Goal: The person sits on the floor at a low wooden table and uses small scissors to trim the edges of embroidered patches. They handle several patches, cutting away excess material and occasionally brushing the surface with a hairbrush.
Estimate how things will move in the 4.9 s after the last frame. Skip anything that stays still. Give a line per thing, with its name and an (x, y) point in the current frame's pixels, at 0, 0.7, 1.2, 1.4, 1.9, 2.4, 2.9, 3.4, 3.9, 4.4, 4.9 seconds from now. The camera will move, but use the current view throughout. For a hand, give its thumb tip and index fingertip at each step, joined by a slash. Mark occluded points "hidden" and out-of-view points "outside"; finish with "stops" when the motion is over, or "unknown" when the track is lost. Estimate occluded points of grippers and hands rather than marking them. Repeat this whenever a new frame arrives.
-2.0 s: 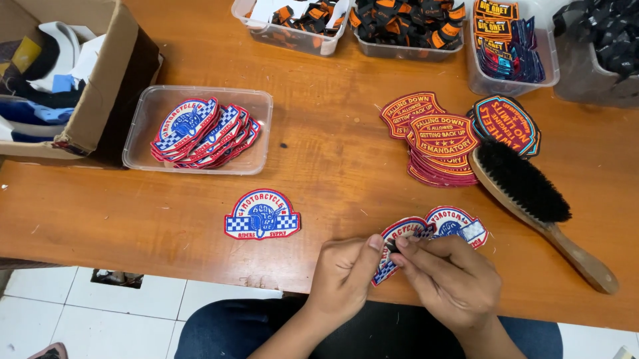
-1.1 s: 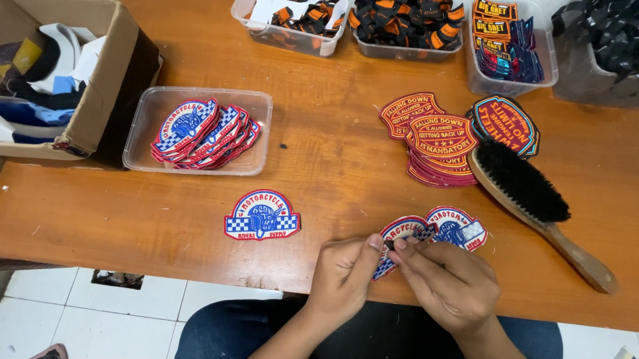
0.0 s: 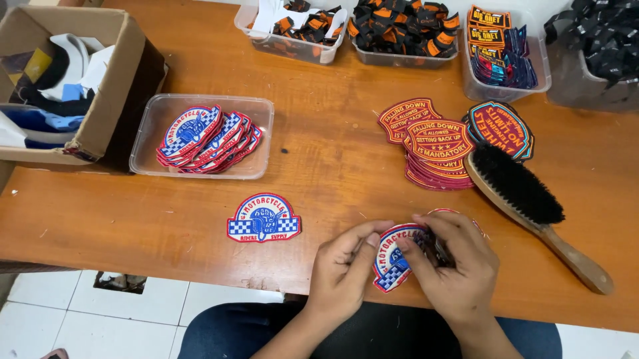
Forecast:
red, white and blue motorcycle patch: (403, 255) (402, 252) (398, 230) (398, 230) (396, 227) (403, 229) (401, 224) (396, 224) (398, 227) (398, 227) (390, 221)
small black thread scissors: (437, 250) (439, 248) (540, 224) (561, 209) (601, 218) (564, 214) (580, 206) (549, 203) (564, 239) (514, 228) (519, 220)
wooden hairbrush with black bristles: (531, 210) (531, 210) (528, 204) (548, 210) (566, 208) (527, 189) (548, 179) (519, 191) (508, 195) (512, 201) (512, 201)
left hand: (377, 238)/(391, 225) (380, 239)/(396, 233) (388, 246)/(399, 227) (388, 246)/(396, 225) (389, 246)/(393, 223) (394, 248)/(402, 217) (391, 247)/(395, 216) (384, 238)/(390, 216) (388, 241)/(394, 222) (388, 245)/(393, 226) (378, 235)/(383, 220)
right hand: (400, 237)/(416, 218) (406, 234)/(419, 218) (514, 202)/(525, 194) (508, 222)/(565, 211) (547, 224)/(594, 230) (539, 193)/(554, 215) (532, 193)/(574, 217) (497, 210)/(543, 204) (513, 220)/(550, 247) (453, 225)/(500, 241) (483, 209)/(501, 229)

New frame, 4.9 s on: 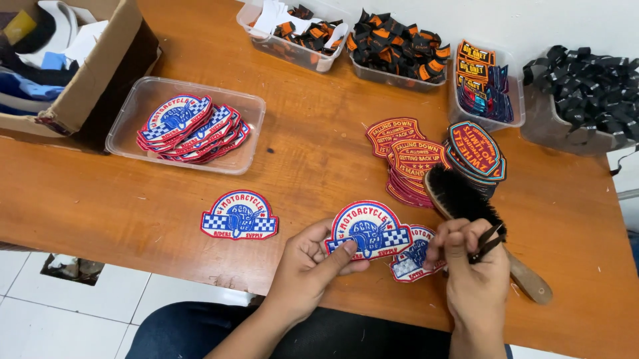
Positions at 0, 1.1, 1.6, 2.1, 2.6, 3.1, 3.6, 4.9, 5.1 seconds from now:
red, white and blue motorcycle patch: (366, 232) (365, 228) (366, 229) (371, 235) (371, 237) (371, 239) (371, 238) (374, 249) (370, 247)
small black thread scissors: (486, 243) (417, 253) (417, 256) (418, 257) (419, 257) (418, 257) (420, 249) (397, 267) (387, 256)
left hand: (353, 245)/(360, 231) (353, 243)/(357, 228) (354, 244)/(358, 229) (359, 251)/(364, 232) (359, 251)/(365, 234) (360, 252)/(367, 234) (359, 251)/(364, 234) (364, 252)/(381, 236) (363, 252)/(380, 231)
right hand: (455, 229)/(470, 251) (418, 236)/(408, 268) (420, 238)/(412, 270) (421, 237)/(410, 268) (421, 236)/(410, 269) (420, 236)/(414, 272) (427, 232)/(410, 260) (383, 264)/(400, 250) (376, 250)/(388, 237)

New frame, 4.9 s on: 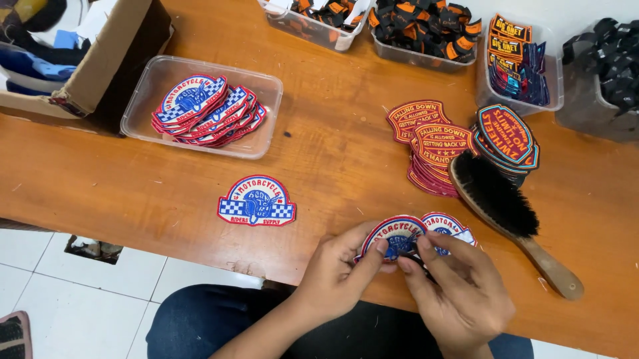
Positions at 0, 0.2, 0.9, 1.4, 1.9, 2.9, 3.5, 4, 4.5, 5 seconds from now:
small black thread scissors: (419, 260) (409, 248) (412, 251) (414, 250) (415, 251) (416, 251) (422, 256) (415, 258) (415, 260) (398, 249)
left hand: (386, 244)/(404, 228) (385, 245)/(403, 222) (386, 246)/(403, 223) (388, 247)/(405, 222) (388, 246)/(406, 224) (387, 247)/(406, 224) (387, 247)/(406, 231) (380, 242)/(397, 251) (380, 242)/(394, 256) (380, 242)/(389, 259)
right hand: (405, 256)/(424, 243) (397, 242)/(411, 228) (398, 241)/(410, 228) (398, 241)/(412, 228) (398, 242)/(413, 230) (398, 241)/(414, 231) (397, 242)/(416, 234) (394, 248)/(411, 240) (392, 250)/(411, 243) (394, 249)/(405, 244)

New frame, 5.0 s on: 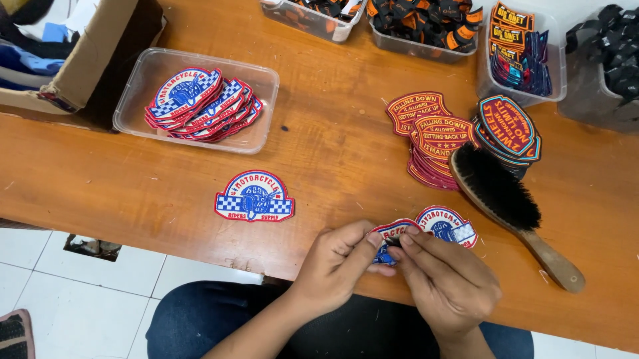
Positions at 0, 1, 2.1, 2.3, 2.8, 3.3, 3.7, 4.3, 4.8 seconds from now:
small black thread scissors: (397, 244) (396, 243) (396, 239) (396, 239) (396, 237) (399, 239) (435, 251) (428, 248) (422, 248)
left hand: (379, 238)/(389, 255) (381, 238)/(395, 248) (381, 235)/(396, 245) (379, 236)/(395, 246) (381, 235)/(392, 248) (382, 235)/(397, 245) (379, 231)/(395, 234) (385, 245)/(403, 227) (384, 245)/(402, 228)
right hand: (394, 245)/(404, 240) (393, 246)/(402, 239) (394, 244)/(406, 234) (395, 246)/(406, 235) (393, 242)/(404, 234) (397, 243)/(406, 235) (415, 240)/(426, 227) (397, 237)/(416, 215) (396, 236)/(415, 215)

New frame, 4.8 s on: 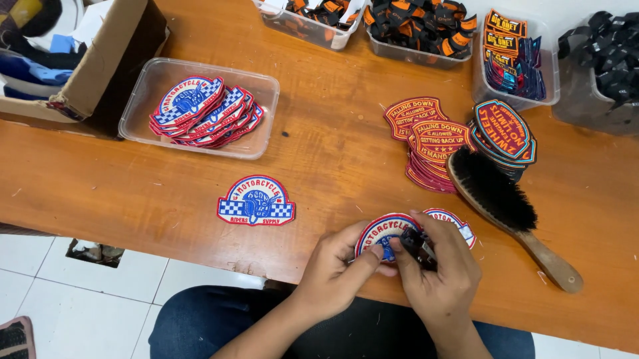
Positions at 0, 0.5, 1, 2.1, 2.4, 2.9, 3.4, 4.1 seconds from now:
small black thread scissors: (420, 249) (418, 250) (434, 255) (409, 252) (409, 252) (408, 250) (399, 240) (392, 238)
right hand: (394, 238)/(413, 217) (392, 238)/(410, 217) (419, 253)/(433, 223) (393, 241)/(404, 226) (393, 241)/(404, 226) (393, 244)/(407, 229) (396, 242)/(403, 231) (392, 242)/(400, 227)

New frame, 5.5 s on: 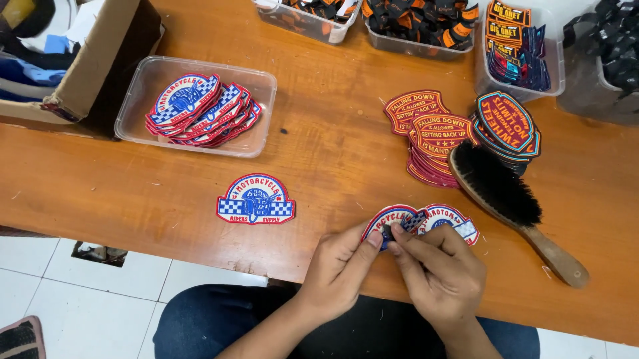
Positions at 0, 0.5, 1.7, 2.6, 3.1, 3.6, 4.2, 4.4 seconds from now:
red, white and blue motorcycle patch: (392, 229) (382, 241) (386, 238) (387, 245) stops
small black thread scissors: (391, 235) (434, 251) (407, 240) stops
left hand: (380, 236)/(405, 226) (379, 233)/(394, 234) (390, 236)/(401, 221) (385, 235)/(405, 228) stops
right hand: (392, 243)/(399, 225) (405, 243)/(429, 210) (403, 240)/(416, 220) (401, 236)/(407, 221) (401, 237)/(407, 221) (402, 238)/(410, 222) stops

